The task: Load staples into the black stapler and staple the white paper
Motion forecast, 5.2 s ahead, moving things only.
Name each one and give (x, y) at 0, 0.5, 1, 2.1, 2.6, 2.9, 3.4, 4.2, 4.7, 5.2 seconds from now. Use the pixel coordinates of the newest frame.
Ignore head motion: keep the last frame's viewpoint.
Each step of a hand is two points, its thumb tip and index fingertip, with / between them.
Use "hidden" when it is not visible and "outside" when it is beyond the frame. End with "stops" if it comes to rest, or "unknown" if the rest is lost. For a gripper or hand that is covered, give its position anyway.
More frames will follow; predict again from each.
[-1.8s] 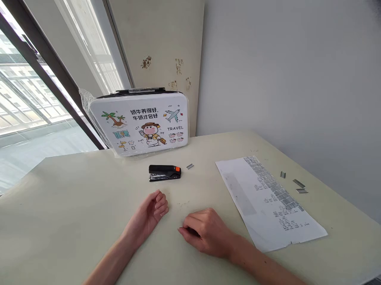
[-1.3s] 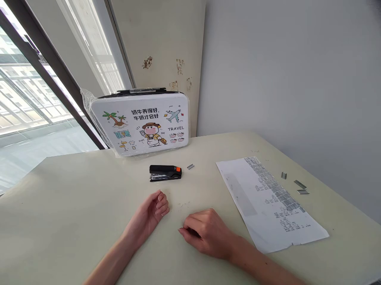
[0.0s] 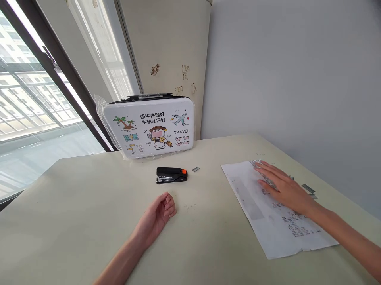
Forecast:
white printed paper: (274, 207) (271, 208) (201, 239) (173, 239) (173, 239) (173, 239) (173, 239) (173, 239) (173, 239) (159, 239)
black stapler with orange button: (171, 175) (171, 175) (171, 175) (171, 175) (171, 175) (171, 175) (171, 175) (220, 193) (233, 205) (231, 208)
left hand: (170, 192)/(167, 205) (170, 192)/(166, 204) (157, 188)/(153, 200) (137, 184)/(138, 193) (139, 184)/(139, 194) (138, 184)/(138, 193) (147, 177)/(146, 177) (222, 195)/(213, 192) (235, 212)/(229, 200) (203, 234)/(198, 200)
right hand: (260, 183)/(252, 170) (260, 201)/(252, 178) (201, 241)/(196, 207) (219, 181)/(217, 183) (219, 181)/(217, 185) (219, 181)/(217, 185) (219, 181)/(217, 184) (229, 167)/(224, 172) (229, 170)/(225, 174) (226, 172)/(220, 182)

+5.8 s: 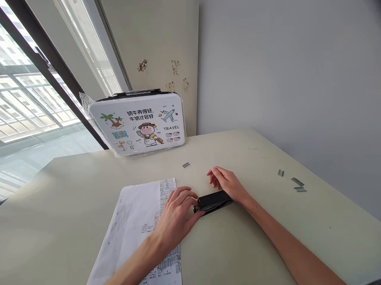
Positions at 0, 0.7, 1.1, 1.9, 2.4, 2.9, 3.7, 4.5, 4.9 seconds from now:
white printed paper: (143, 233) (143, 233) (143, 233) (143, 233) (143, 233) (143, 233) (143, 233) (143, 239) (146, 241)
black stapler with orange button: (214, 203) (216, 205) (216, 204) (216, 203) (216, 203) (216, 203) (216, 206) (215, 209) (212, 213)
strip of staples: (186, 165) (186, 165) (186, 165) (180, 190) (189, 206) (189, 208) hidden hidden hidden
left hand: (202, 211)/(199, 210) (189, 213)/(187, 209) (185, 170)/(184, 166) (183, 191)/(185, 189) (193, 208)/(194, 206) (191, 211)/(192, 205) (203, 215)/(197, 210) (167, 253)/(173, 227) unknown
right hand: (212, 168)/(207, 178) (209, 174)/(207, 189) (209, 174)/(206, 187) (208, 174)/(205, 187) (208, 175)/(205, 187) (208, 174)/(205, 186) (222, 159)/(212, 172) (215, 168)/(208, 179) (204, 181)/(202, 192)

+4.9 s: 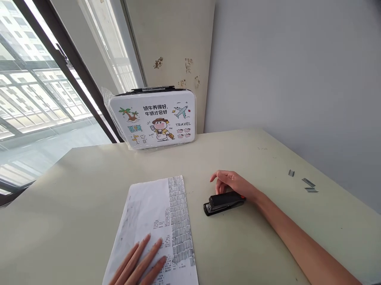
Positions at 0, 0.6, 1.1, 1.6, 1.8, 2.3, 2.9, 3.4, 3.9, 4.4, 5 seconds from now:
white printed paper: (160, 225) (164, 228) (177, 202) (180, 198) stops
right hand: (216, 173)/(213, 184) (217, 174)/(212, 184) (212, 173)/(210, 184) (198, 184)/(197, 181) (197, 186)/(196, 180) (196, 188)/(196, 184) (197, 188)/(196, 183) (198, 186)/(197, 183) (198, 186)/(197, 183) (197, 188)/(197, 180) (197, 189)/(194, 177)

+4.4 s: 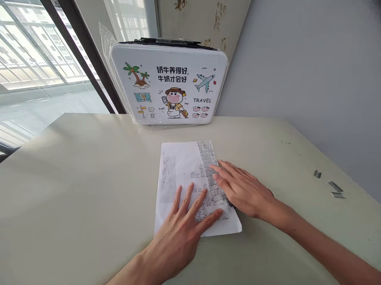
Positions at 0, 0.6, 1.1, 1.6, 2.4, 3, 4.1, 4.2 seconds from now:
white printed paper: (193, 186) (193, 186) (186, 187) (183, 191) (274, 167) (271, 170) stops
black stapler with orange button: (247, 197) (249, 194) (247, 201) (255, 165) (263, 165) (247, 166) (207, 170) (207, 169)
left hand: (184, 229)/(222, 211) (184, 227)/(221, 208) (184, 230)/(217, 215) (160, 218)/(171, 190) (267, 186)/(267, 172) (197, 170)/(196, 180) (172, 160)/(171, 173) (169, 159)/(169, 173)
right hand: (216, 176)/(212, 167) (213, 177)/(208, 163) (238, 205)/(227, 190) (254, 167)/(253, 166) (265, 167)/(262, 161) (246, 169)/(245, 164) (227, 154)/(217, 158) (228, 154)/(217, 158)

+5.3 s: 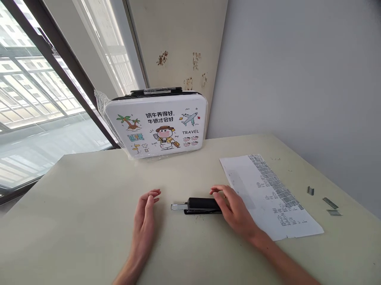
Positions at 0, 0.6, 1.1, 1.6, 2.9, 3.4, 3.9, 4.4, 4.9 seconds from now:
black stapler with orange button: (204, 206) (199, 218) (199, 217) (206, 205) (181, 176) stops
strip of staples: (178, 207) (172, 211) (167, 216) hidden (165, 219) (210, 204) (308, 198) (316, 201) (316, 201)
left hand: (151, 197)/(158, 196) (161, 200)/(175, 197) (164, 201)/(173, 200) (179, 217)/(181, 201) (160, 203)/(172, 199) (163, 204)/(181, 201) (166, 201)/(175, 199) (168, 203)/(173, 201) (168, 204)/(173, 202)
right hand: (215, 195)/(210, 194) (207, 225)/(192, 224) (208, 226)/(192, 226) (215, 212)/(202, 207) (175, 207)/(172, 200) (215, 208)/(212, 205) (313, 202)/(314, 203) (253, 221)/(245, 219) (202, 223)/(199, 227)

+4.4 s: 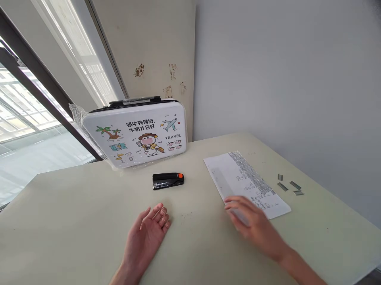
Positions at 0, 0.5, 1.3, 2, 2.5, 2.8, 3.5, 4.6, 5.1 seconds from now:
white printed paper: (245, 186) (245, 186) (245, 186) (245, 186) (246, 189) (243, 193) (202, 238) (183, 239) (183, 239)
left hand: (154, 209)/(159, 206) (154, 210)/(159, 207) (154, 211)/(159, 207) (154, 211)/(158, 209) (154, 210)/(159, 208) (154, 210)/(159, 209) (182, 232)/(184, 220) (180, 233)/(179, 211) (178, 233)/(180, 211)
right hand: (232, 212)/(226, 212) (188, 223)/(186, 228) (189, 225)/(186, 230) (209, 202)/(205, 206) (239, 184)/(237, 169) (235, 189)/(233, 173) (203, 248)/(202, 216) (236, 170)/(237, 164) (192, 167)/(185, 167)

